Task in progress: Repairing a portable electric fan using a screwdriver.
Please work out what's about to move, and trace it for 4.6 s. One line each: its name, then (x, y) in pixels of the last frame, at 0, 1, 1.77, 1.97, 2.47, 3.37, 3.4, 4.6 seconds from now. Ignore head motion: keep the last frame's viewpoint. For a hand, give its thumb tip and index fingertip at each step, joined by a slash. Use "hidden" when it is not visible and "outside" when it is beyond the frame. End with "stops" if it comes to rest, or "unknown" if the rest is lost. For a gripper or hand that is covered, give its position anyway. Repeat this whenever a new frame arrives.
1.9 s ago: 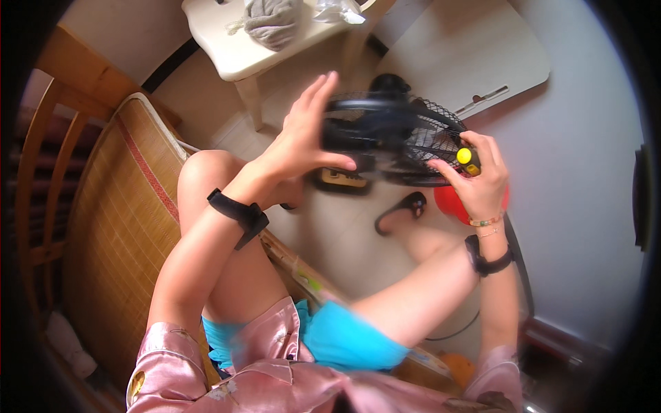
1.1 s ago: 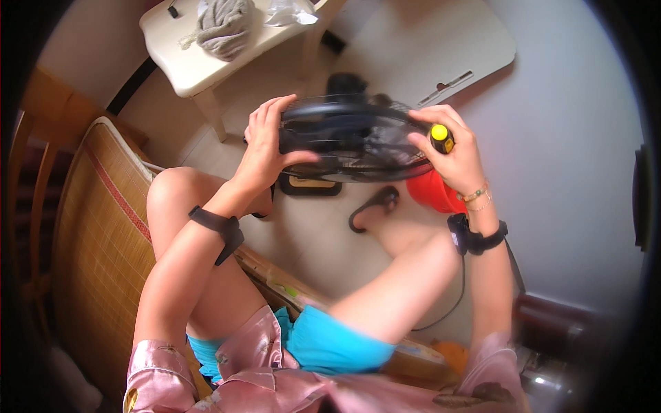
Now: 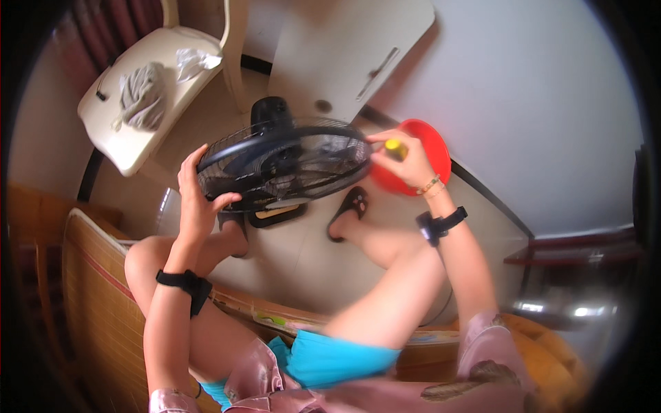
black electric fan: (281, 165) (300, 162) (281, 166) (281, 167) (280, 164) (279, 161) (279, 161) (278, 169)
yellow and black screwdriver: (396, 151) (395, 153) (384, 167) (383, 165) (387, 170) (379, 168) (379, 169) (381, 183)
left hand: (241, 196)/(203, 147) (237, 196)/(195, 150) (238, 208)/(209, 183) (234, 199)/(191, 180) (235, 190)/(188, 177) (217, 195)/(180, 176) (216, 196)/(179, 177) (215, 204)/(176, 185)
right hand: (375, 157)/(373, 141) (374, 160)/(375, 143) (363, 188)/(367, 150) (364, 185)/(366, 151) (368, 185)/(371, 157) (361, 183)/(367, 162) (361, 183)/(367, 162) (369, 180)/(368, 176)

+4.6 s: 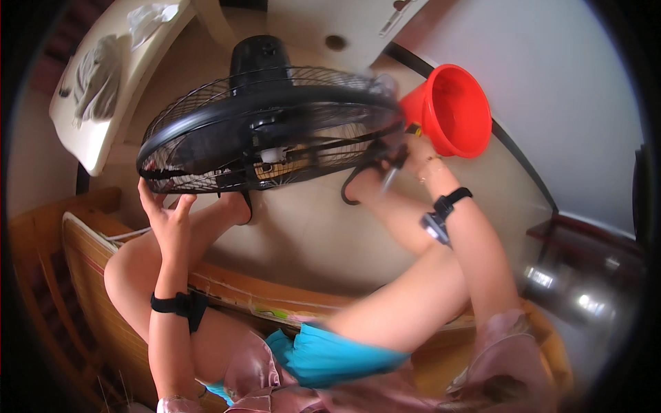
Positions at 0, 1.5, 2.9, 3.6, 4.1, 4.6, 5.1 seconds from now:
black electric fan: (268, 132) (283, 123) (264, 131) (262, 132) (257, 139) (265, 141) (271, 140)
yellow and black screwdriver: (406, 145) hidden (364, 99) (381, 107) (373, 124) (358, 119) (356, 94)
left hand: (191, 190)/(148, 171) (206, 192)/(156, 170) (207, 177)/(158, 159) (205, 177)/(154, 155) (200, 187)/(128, 140) (263, 134)/(227, 88) (262, 130)/(230, 92)
right hand: (391, 140)/(390, 135) (358, 159)/(341, 161) (320, 112)/(322, 89) (326, 116)/(309, 91) (329, 115)/(305, 92) (316, 118)/(308, 86) (313, 122)/(305, 76)

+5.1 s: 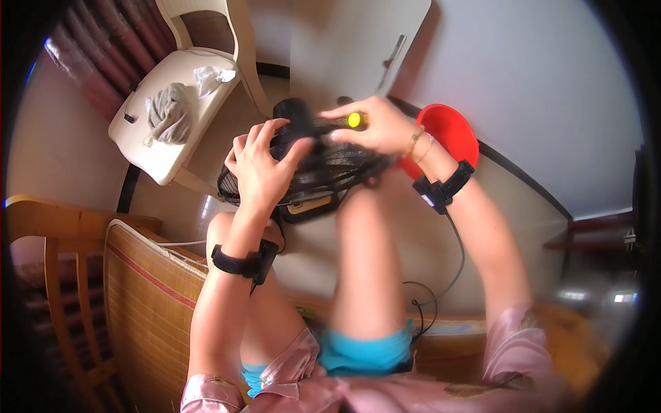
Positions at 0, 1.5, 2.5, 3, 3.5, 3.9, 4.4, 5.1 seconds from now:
black electric fan: (307, 165) (307, 163) (307, 160) (300, 162) (300, 162) (293, 174) (298, 173) (305, 168)
yellow and black screwdriver: (356, 122) (393, 134) (395, 144) (484, 151) (343, 134) (192, 175) (201, 179) (192, 183)
left hand: (307, 145)/(286, 125) (295, 138)/(278, 122) (303, 159)/(276, 115) (172, 191)/(181, 188) (196, 189)/(194, 183) (234, 202)/(227, 182) (244, 201)/(240, 189) (246, 194)/(240, 184)
right hand: (335, 139)/(328, 116) (366, 143)/(364, 120) (375, 143)/(378, 122) (509, 118)/(482, 90) (345, 83)/(339, 90) (189, 173)/(189, 154) (199, 177)/(197, 165) (193, 179)/(189, 173)

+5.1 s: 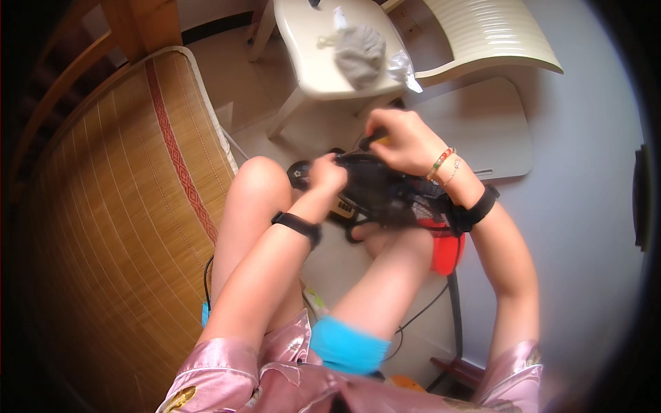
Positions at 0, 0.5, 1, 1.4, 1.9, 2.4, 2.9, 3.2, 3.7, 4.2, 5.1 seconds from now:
left hand: (337, 167)/(332, 154) (334, 165)/(337, 158) (331, 171)/(333, 158) (333, 168)/(336, 158) (329, 168)/(334, 160) (329, 168)/(334, 161) (324, 165)/(328, 167) (331, 161)/(334, 165) (324, 163)/(327, 163) (324, 168)/(329, 161) (322, 170)/(325, 162)
right hand: (378, 141)/(377, 131) (368, 134)/(375, 111) (372, 135)/(384, 121) (380, 127)/(393, 124) (378, 136)/(380, 119) (379, 136)/(388, 115) (366, 121)/(388, 121) (382, 130)/(390, 113) (366, 130)/(380, 121) (376, 137)/(394, 127) (369, 127)/(392, 127)

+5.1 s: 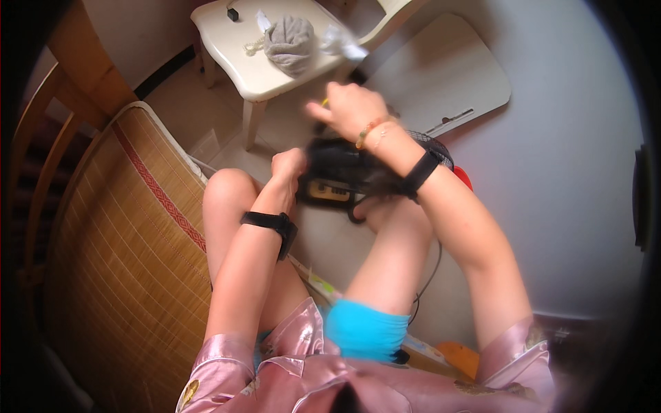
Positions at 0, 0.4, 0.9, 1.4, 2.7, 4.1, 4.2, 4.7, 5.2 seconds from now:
right hand: (310, 107)/(336, 98) (325, 122)/(329, 103) (314, 104)/(330, 90) (318, 96)/(340, 103) (313, 105)/(329, 99) (319, 118)/(322, 101) (317, 116)/(324, 99) (326, 116)/(328, 98) (310, 112)/(337, 104)

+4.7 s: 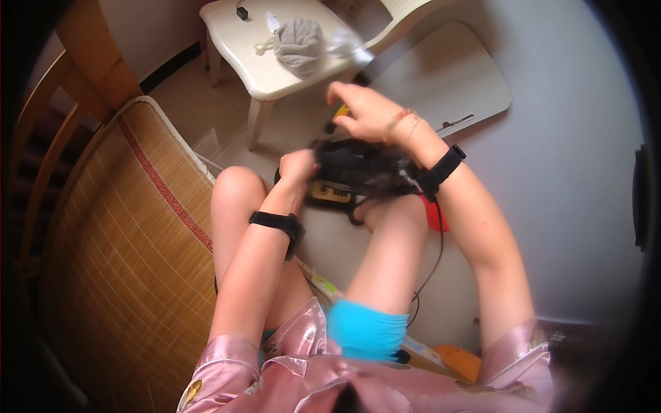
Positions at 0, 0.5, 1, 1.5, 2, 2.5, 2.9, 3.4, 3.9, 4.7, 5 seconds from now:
yellow and black screwdriver: (336, 119) (329, 127) (325, 127) (330, 123) (329, 124) (333, 117) (327, 121) (323, 113) (319, 110) (319, 115) (328, 113)
right hand: (333, 118)/(335, 101) (317, 113)/(343, 107) (319, 109)/(339, 105) (326, 118)/(330, 101) (320, 97)/(339, 101) (331, 119)/(334, 102) (317, 110)/(340, 101) (323, 115)/(324, 94) (308, 106)/(330, 95) (330, 118)/(314, 106) (323, 115)/(325, 104)

